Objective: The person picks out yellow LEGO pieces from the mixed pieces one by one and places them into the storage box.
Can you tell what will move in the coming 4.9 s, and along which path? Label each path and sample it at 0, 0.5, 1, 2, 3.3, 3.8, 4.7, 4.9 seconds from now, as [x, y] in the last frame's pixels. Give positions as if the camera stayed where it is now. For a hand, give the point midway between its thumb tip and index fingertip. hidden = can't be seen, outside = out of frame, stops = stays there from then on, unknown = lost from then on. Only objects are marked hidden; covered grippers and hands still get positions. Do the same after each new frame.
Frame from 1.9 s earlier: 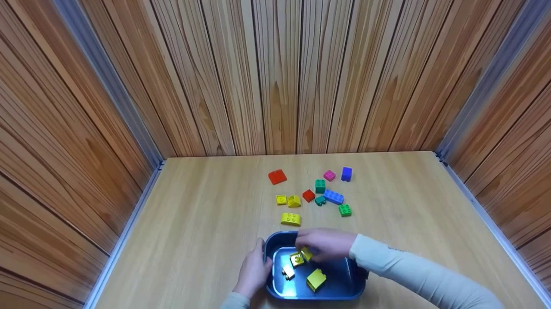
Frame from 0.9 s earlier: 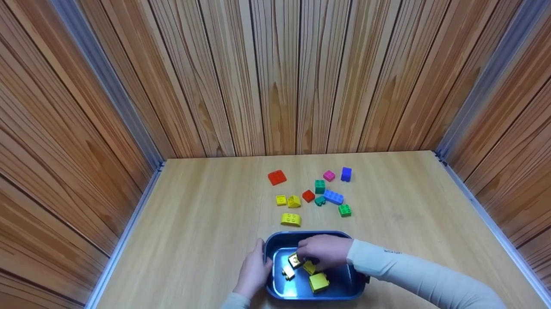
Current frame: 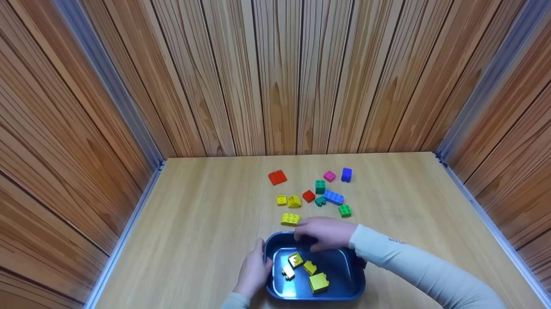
tall yellow LEGO brick: [294, 202] [294, 202] [294, 202] [292, 200] [292, 199] [294, 196] [305, 190] [306, 195]
right hand: [305, 247] [300, 217] [298, 202] [294, 202] [294, 202] [296, 197] [305, 193] [306, 198]

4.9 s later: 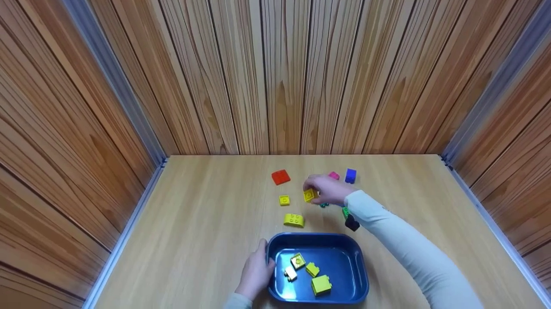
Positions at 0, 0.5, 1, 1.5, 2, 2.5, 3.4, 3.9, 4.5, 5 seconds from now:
tall yellow LEGO brick: [310, 196] [303, 220] [297, 240] [296, 273] [297, 284] stops
right hand: [309, 199] [304, 224] [298, 245] [295, 277] [296, 289] [298, 293] [296, 277] [295, 228] [290, 195] [290, 193]

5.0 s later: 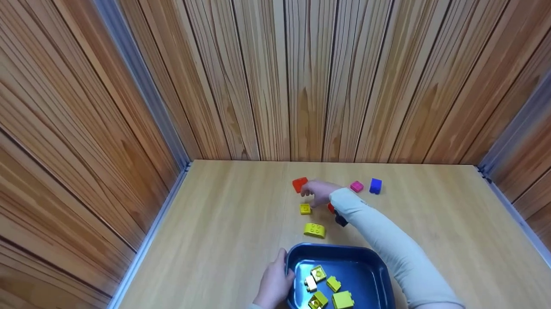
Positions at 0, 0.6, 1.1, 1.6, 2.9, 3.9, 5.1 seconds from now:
small square yellow LEGO brick: [306, 209] [304, 209] [304, 208] [305, 209] [319, 201] [341, 237] [352, 283]
right hand: [311, 202] [307, 210] [307, 210] [308, 211] [321, 203] [340, 240] [351, 288]

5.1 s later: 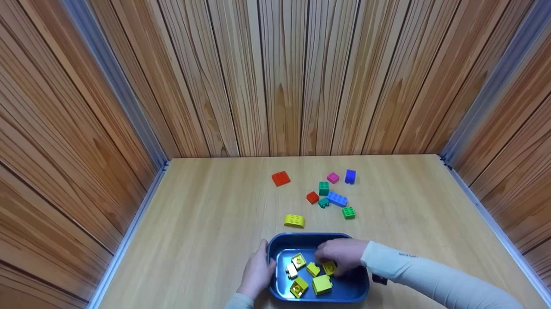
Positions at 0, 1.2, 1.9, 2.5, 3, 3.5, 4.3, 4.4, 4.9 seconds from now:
right hand: [329, 272] [324, 259] [308, 216] [297, 212] [297, 219] [296, 221] [298, 220] [299, 219] [302, 218]

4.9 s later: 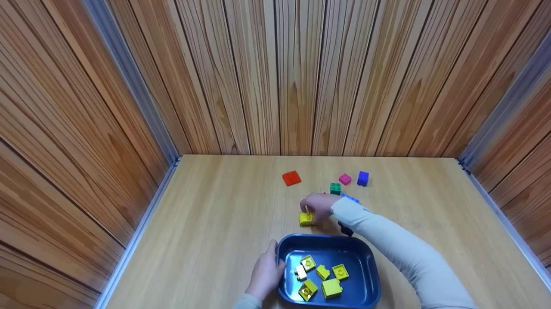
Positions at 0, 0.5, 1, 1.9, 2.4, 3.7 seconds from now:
long curved yellow LEGO brick: [307, 219] [314, 216] [324, 212] [327, 236] [327, 245] [324, 263]
right hand: [312, 220] [319, 216] [329, 215] [331, 238] [330, 248] [326, 266]

